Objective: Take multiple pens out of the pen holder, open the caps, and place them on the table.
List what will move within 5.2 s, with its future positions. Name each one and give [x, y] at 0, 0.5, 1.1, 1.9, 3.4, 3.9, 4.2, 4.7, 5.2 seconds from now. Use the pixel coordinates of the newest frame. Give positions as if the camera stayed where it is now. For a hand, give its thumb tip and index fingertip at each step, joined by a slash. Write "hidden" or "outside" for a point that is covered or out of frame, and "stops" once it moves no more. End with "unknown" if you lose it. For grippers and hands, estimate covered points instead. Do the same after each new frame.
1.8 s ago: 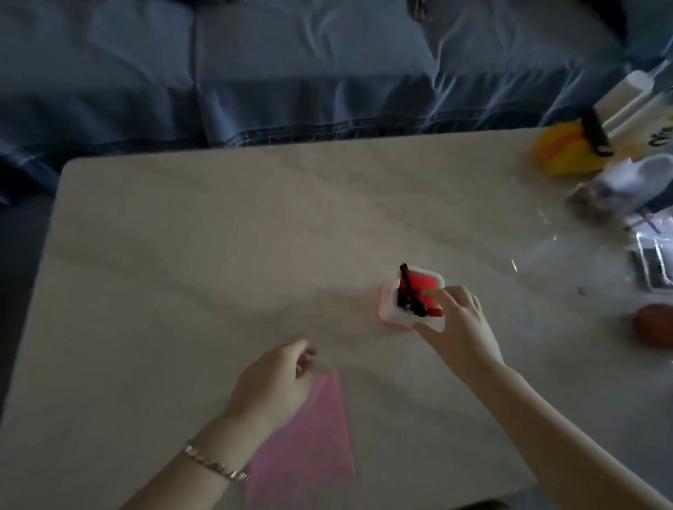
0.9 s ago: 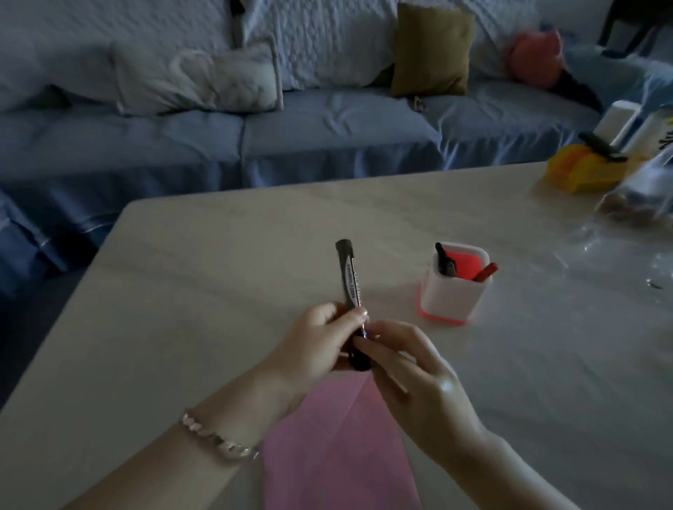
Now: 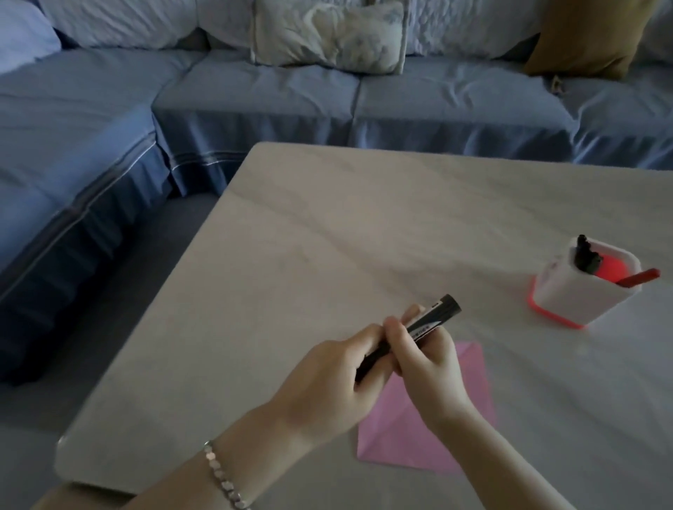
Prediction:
thick black marker with gray label: [412, 331] [406, 302] [312, 311] [346, 309] stops
wide black marker cap: [367, 367] [284, 360] [300, 322] stops
red and black pen: [637, 279] [637, 279] [637, 279] [637, 279] [461, 335] [444, 311] [388, 285] [378, 291] [405, 290]
red pen cap: hidden hidden hidden hidden hidden [326, 335] [280, 338] [344, 289] hidden
left hand: [398, 351]/[407, 347] [287, 361]/[293, 350] [300, 310]/[293, 303] [423, 321]/[431, 326] [432, 353]/[434, 362] [333, 330]/[339, 336] [290, 334]/[298, 328] [353, 285]/[354, 283] [386, 296]/[381, 294]
right hand: [379, 317]/[398, 353] [394, 276]/[401, 303] [307, 299]/[322, 306] [652, 266]/outside [421, 323]/[436, 361] [431, 303]/[444, 309] [380, 278]/[393, 293] [377, 286]/[390, 277] [526, 317]/[521, 311]

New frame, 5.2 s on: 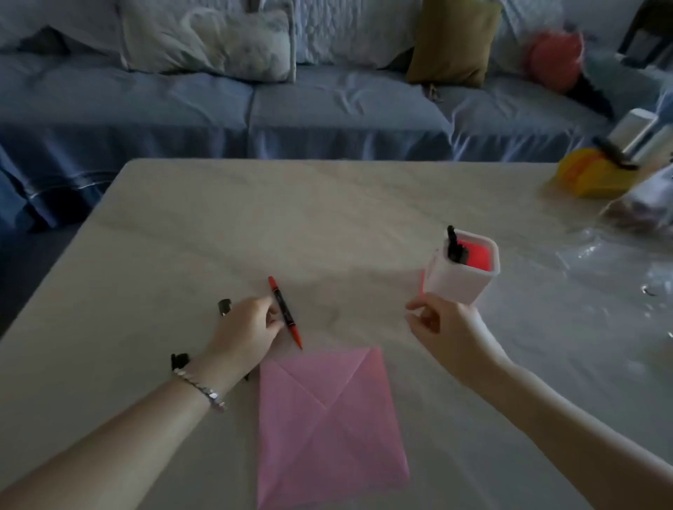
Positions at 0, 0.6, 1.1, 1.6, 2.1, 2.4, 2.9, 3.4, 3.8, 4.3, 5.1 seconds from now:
gray pen: hidden [478, 250] [303, 372] [354, 354] [382, 361] [385, 325] [324, 304] [325, 309] stops
gray pen cap: hidden hidden [326, 406] [304, 395] [285, 385] [275, 380] [249, 353] hidden hidden hidden [314, 321]
slim black pen: hidden hidden hidden hidden hidden hidden hidden hidden [464, 251] [471, 247] [365, 361]
slim black pen cap: hidden hidden hidden hidden hidden hidden hidden hidden hidden [490, 247] [334, 342]
left hand: [281, 316]/[276, 315] [301, 322]/[309, 326] [300, 348]/[296, 324] [322, 380]/[328, 361] [350, 401]/[352, 392] [288, 367]/[290, 357] [261, 350]/[267, 345] [320, 304]/[317, 299] [315, 308]/[315, 309] [329, 332]/[333, 336] [342, 367]/[349, 366]
right hand: [409, 315]/[406, 309] [486, 239]/[487, 236] [321, 398]/[319, 384] [364, 336]/[354, 345] [344, 354]/[348, 390] [363, 315]/[361, 342] [309, 307]/[326, 298] [401, 291]/[402, 291] [451, 247]/[451, 245] [471, 244]/[476, 235] [338, 349]/[336, 379]

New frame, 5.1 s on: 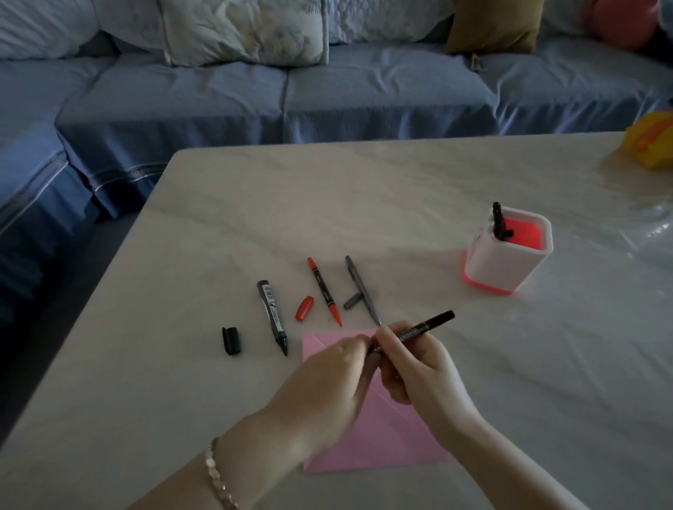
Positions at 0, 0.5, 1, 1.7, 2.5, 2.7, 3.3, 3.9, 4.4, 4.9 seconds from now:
slim black pen: [410, 333] [386, 337] [247, 396] [241, 372] stops
slim black pen cap: [357, 327] [287, 367] [185, 387] hidden hidden hidden hidden [246, 407] stops
slim black pen: hidden hidden hidden hidden [521, 233] [504, 247] [405, 307] [419, 335] [444, 290] [414, 288]
slim black pen cap: hidden hidden hidden hidden hidden hidden [375, 334] [343, 331] [320, 329] [365, 285]
left hand: [384, 342]/[390, 342] [302, 352]/[306, 355] [196, 382]/[198, 373] [245, 392]/[239, 386] [361, 328]/[365, 337] [393, 299]/[396, 327] [394, 328]/[408, 325] [396, 348]/[403, 352] [329, 327]/[333, 328] [366, 281]/[377, 273]
right hand: [379, 325]/[377, 354] [377, 324]/[377, 340] [243, 387]/[255, 381] [351, 359]/[342, 352] [518, 223]/[513, 219] [491, 276]/[490, 271] [387, 313]/[399, 322] [385, 333]/[385, 349] [433, 289]/[426, 288] [404, 287]/[416, 293]

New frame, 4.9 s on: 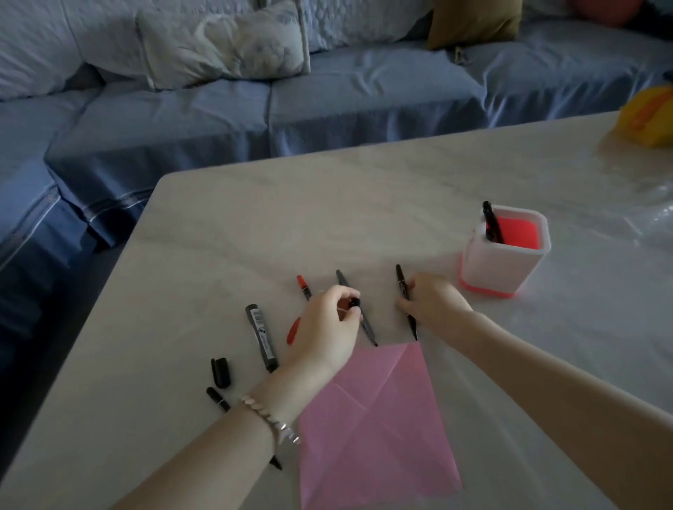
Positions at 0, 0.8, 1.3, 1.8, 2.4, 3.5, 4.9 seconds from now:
slim black pen cap: [353, 304] [387, 312] stops
slim black pen: hidden [497, 234] [366, 336] [398, 359] [460, 334] [454, 309] [454, 309]
slim black pen cap: hidden hidden [370, 379] [363, 375] hidden hidden [440, 316]
slim black pen: [490, 219] [490, 219] [490, 219] [490, 219] [490, 219] [490, 219] [380, 374]
slim black pen cap: hidden hidden [489, 212] [489, 212] [489, 212] [489, 212] [351, 389]
left hand: [353, 299]/[364, 290] [385, 302]/[387, 301] [372, 333]/[382, 352] [373, 377]/[376, 384] [373, 357]/[368, 367] [446, 297]/[436, 292] [366, 383]/[375, 395]
right hand: [397, 299]/[410, 304] [485, 228]/[485, 230] [362, 384]/[343, 374] [371, 364]/[361, 373] [443, 328]/[437, 342] [514, 264]/[506, 253] [395, 369]/[396, 349]

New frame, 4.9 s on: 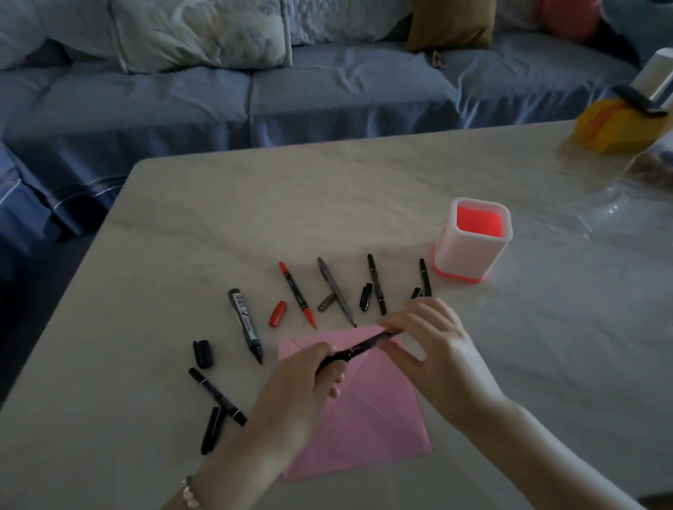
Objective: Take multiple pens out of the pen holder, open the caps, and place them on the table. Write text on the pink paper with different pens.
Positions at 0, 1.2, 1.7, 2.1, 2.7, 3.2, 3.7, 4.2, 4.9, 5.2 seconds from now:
slim black pen: [360, 348] [529, 367] [557, 384] [413, 406] [423, 413] [377, 368] [337, 341] stops
slim black pen cap: [332, 361] [382, 366] [445, 364] stops
left hand: [346, 356]/[354, 367] [400, 355]/[388, 368] [430, 363]/[424, 338] [313, 406]/[296, 358] [325, 440]/[321, 402] [320, 446]/[307, 412] [325, 440]/[309, 396] [326, 443]/[305, 388] [325, 444]/[306, 394] [326, 442]/[308, 394]
right hand: [373, 341]/[374, 324] [508, 349]/[529, 376] [530, 358]/[536, 384] [387, 392]/[374, 376] [403, 413]/[383, 392] [352, 335]/[336, 341] [299, 324]/[307, 345] [304, 336]/[313, 360] [307, 341]/[316, 361] [309, 341]/[316, 363]

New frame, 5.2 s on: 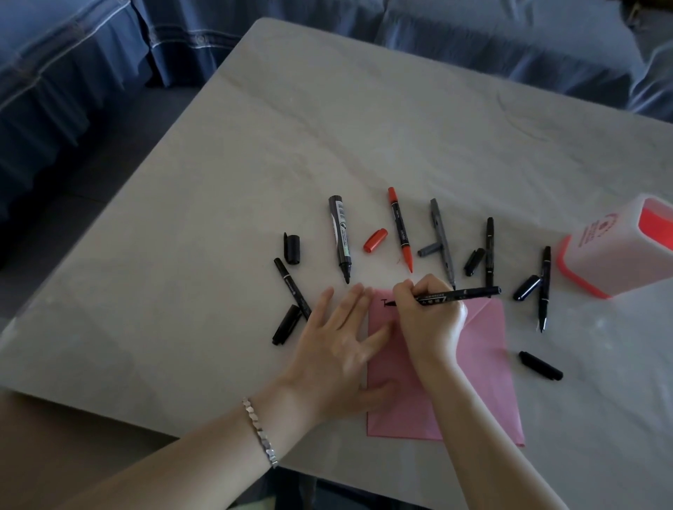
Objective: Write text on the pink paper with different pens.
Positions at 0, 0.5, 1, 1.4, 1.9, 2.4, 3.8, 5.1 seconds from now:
slim black pen: [294, 290] [294, 290] [294, 290] [294, 290] [294, 290] [294, 290] [499, 307] [463, 300]
slim black pen: [443, 297] [441, 297] [448, 299] [552, 322] [605, 372] [571, 360] stops
left hand: [394, 386]/[380, 332] [391, 383]/[381, 328] [390, 384]/[379, 331] [390, 381]/[378, 331] [391, 379]/[378, 323] [272, 299]/[265, 270] [393, 353]/[399, 322] [395, 357]/[397, 324]
right hand: [404, 282]/[413, 308] [400, 285]/[410, 310] [410, 288]/[422, 310] [510, 299]/[504, 339] [585, 356]/[594, 377] [459, 312]/[456, 318] [445, 272]/[447, 287] [425, 282]/[437, 309]

